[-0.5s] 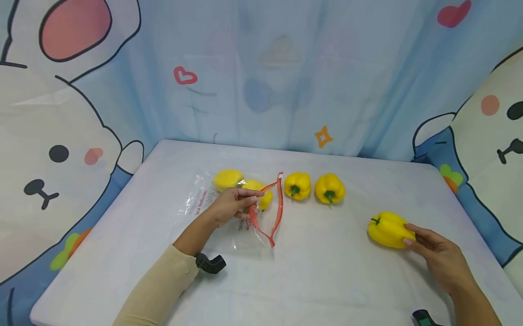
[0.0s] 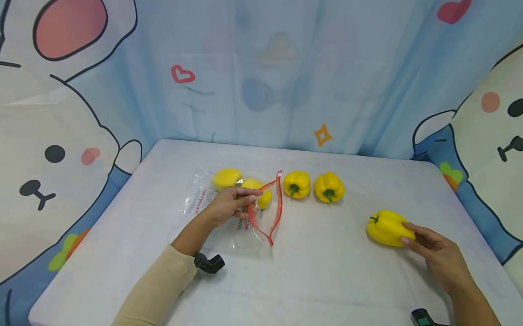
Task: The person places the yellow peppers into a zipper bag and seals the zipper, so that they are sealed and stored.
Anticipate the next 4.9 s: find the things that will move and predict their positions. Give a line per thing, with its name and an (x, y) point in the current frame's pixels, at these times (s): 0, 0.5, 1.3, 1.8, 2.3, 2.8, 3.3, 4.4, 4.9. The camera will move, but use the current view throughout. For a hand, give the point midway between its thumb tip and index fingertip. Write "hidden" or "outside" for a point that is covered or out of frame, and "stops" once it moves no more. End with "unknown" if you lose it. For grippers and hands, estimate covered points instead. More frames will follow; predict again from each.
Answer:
yellow bell pepper: (390, 229) (390, 229) (390, 228) (391, 228) (395, 225) (394, 225) (385, 224) (341, 210) (305, 206)
right hand: (410, 226) (409, 226) (409, 226) (410, 225) (413, 225) (412, 223) (405, 222) (361, 209) (325, 202)

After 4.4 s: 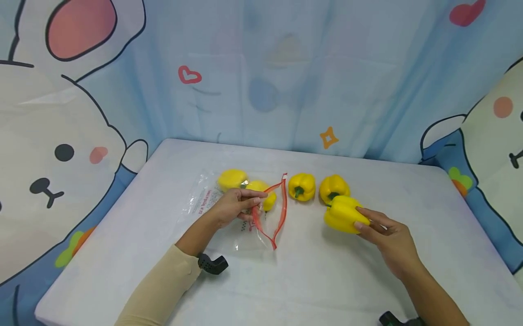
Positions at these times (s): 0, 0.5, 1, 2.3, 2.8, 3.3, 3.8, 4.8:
yellow bell pepper: (346, 215) (310, 209) (297, 206) (285, 207) (292, 209) (285, 207) (281, 206) (279, 204)
right hand: (367, 214) (330, 206) (316, 202) (305, 204) (311, 204) (305, 204) (300, 203) (298, 203)

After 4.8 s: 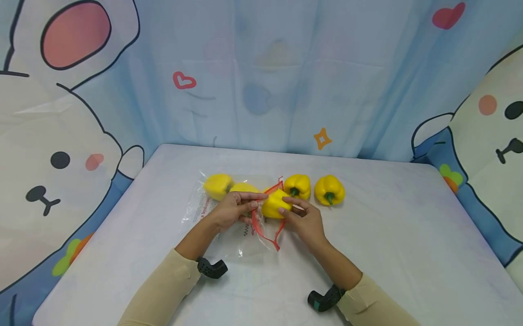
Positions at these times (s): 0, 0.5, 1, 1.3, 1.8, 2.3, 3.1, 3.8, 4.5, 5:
yellow bell pepper: (218, 186) (215, 185) (213, 185) (211, 185) (208, 185) (207, 186) stops
right hand: (295, 203) (291, 208) (292, 209) (291, 208) (286, 209) (290, 207) (290, 205) (288, 207) stops

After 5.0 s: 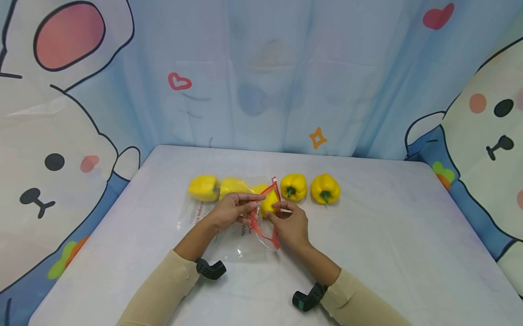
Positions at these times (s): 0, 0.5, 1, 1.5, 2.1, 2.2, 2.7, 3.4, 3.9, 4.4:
right hand: (284, 208) (283, 207) (282, 210) (280, 213) (308, 197) (320, 189) (339, 180) stops

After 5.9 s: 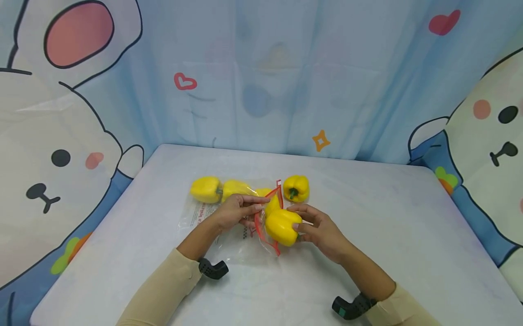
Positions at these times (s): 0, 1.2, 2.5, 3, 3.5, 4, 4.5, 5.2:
yellow bell pepper: (283, 226) (277, 235) (274, 234) (272, 233) (272, 233) (268, 233) (264, 233) (263, 233)
right hand: (302, 215) (291, 227) (292, 224) (292, 222) (294, 229) (290, 227) stops

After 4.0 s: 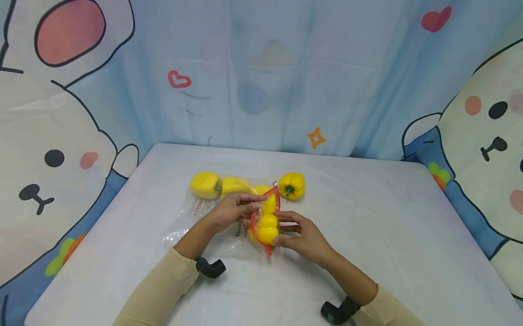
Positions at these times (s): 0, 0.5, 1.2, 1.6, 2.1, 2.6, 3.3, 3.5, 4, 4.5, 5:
yellow bell pepper: (264, 230) (261, 230) (259, 230) (255, 231) (251, 230) (249, 230) (249, 230) (248, 229) stops
right hand: (287, 224) (284, 224) (284, 223) (281, 223) (277, 222) (278, 224) (280, 230) (278, 231) (275, 231) (278, 227) (310, 182)

